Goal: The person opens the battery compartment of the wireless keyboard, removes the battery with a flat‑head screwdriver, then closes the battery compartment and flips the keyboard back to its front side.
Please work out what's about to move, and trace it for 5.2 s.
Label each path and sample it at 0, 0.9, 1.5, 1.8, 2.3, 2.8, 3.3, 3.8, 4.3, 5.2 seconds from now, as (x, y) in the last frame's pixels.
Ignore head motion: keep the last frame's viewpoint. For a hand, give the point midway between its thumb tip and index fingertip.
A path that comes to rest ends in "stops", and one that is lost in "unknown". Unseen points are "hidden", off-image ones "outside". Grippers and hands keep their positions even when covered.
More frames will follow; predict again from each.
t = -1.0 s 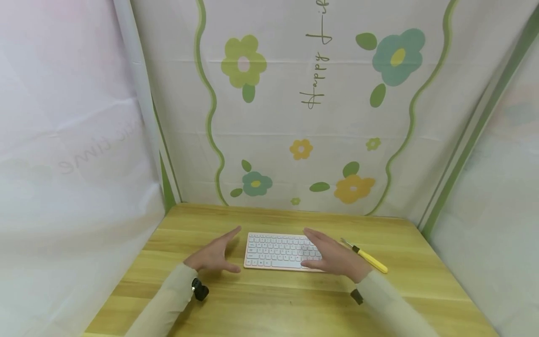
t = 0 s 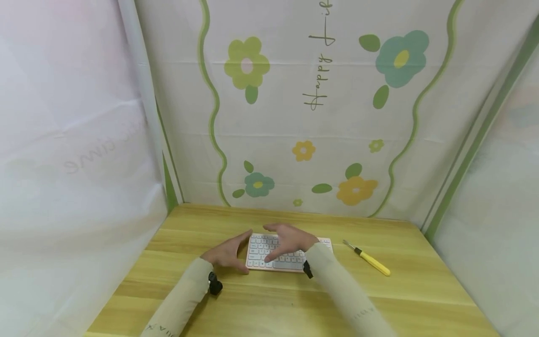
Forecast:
white and pink wireless keyboard: (291, 254) (292, 254) (291, 247) (292, 244) (295, 241) (298, 240) (308, 230) (319, 223) (315, 222) (304, 219)
left hand: (250, 253) (252, 250) (255, 235) (259, 227) (263, 221) (269, 219) (269, 228) (278, 238) (291, 248) (292, 251)
right hand: (263, 246) (252, 247) (255, 234) (258, 228) (262, 227) (267, 226) (288, 200) (321, 189) (329, 185) (322, 181)

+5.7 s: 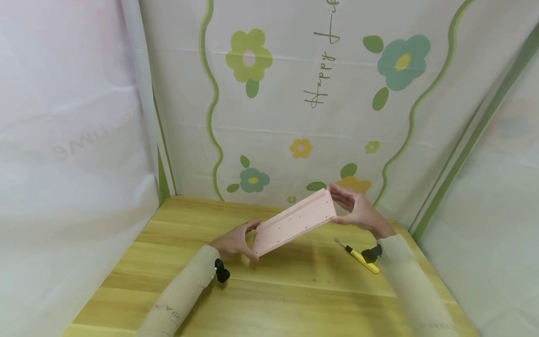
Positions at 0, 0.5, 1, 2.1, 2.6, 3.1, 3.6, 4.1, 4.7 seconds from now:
white and pink wireless keyboard: (293, 223) (284, 233) (280, 247) (280, 254) stops
left hand: (260, 241) (244, 237) (241, 243) (243, 249) stops
right hand: (332, 202) (327, 231) (323, 251) (319, 262) (318, 249) (309, 244) stops

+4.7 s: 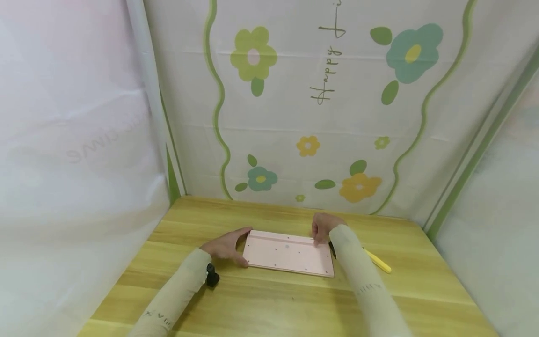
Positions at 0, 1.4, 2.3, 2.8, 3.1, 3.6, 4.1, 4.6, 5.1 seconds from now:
right hand: (317, 246) (321, 234) (319, 234) (345, 232) (367, 244) (378, 260) (372, 263) (370, 259) (373, 252)

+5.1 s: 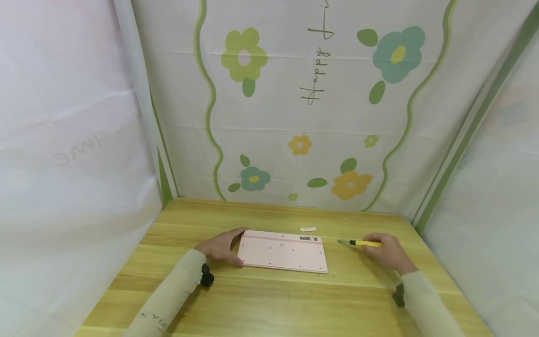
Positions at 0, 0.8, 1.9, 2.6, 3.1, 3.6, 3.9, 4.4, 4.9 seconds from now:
yellow-handled screwdriver: (362, 243) (345, 229) (326, 226) (321, 224) (320, 225) (325, 225) (331, 230) (334, 234) (323, 228)
right hand: (364, 247) (349, 233) (328, 229) (324, 228) (324, 228) (328, 229) (334, 232) (337, 235) (326, 230)

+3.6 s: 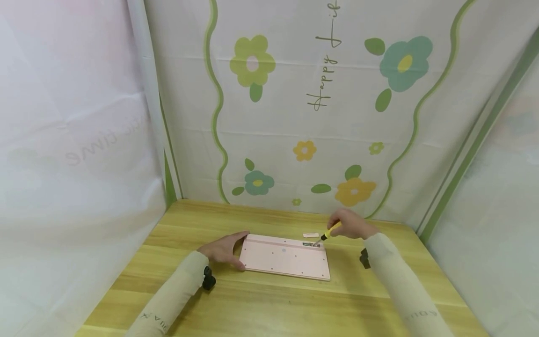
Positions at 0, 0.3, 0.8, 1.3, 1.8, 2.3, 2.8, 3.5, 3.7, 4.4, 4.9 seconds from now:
yellow-handled screwdriver: (330, 231) (336, 236) (338, 240) (327, 234) (339, 236) (336, 238) (337, 240) (337, 242) (337, 241) (341, 239) (344, 240)
right hand: (331, 235) (338, 238) (340, 242) (330, 236) (341, 239) (339, 240) (340, 242) (341, 243) (341, 242) (345, 240) (347, 242)

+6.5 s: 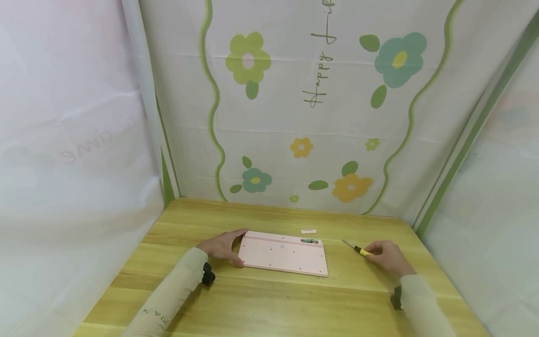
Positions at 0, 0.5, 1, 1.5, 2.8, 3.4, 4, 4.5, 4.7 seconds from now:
green battery: (308, 241) (308, 241) (308, 241) (308, 241) (308, 241) (317, 233) (323, 233) stops
right hand: (368, 258) (366, 258) (366, 254) (337, 246) (312, 245) (320, 236) (327, 236) stops

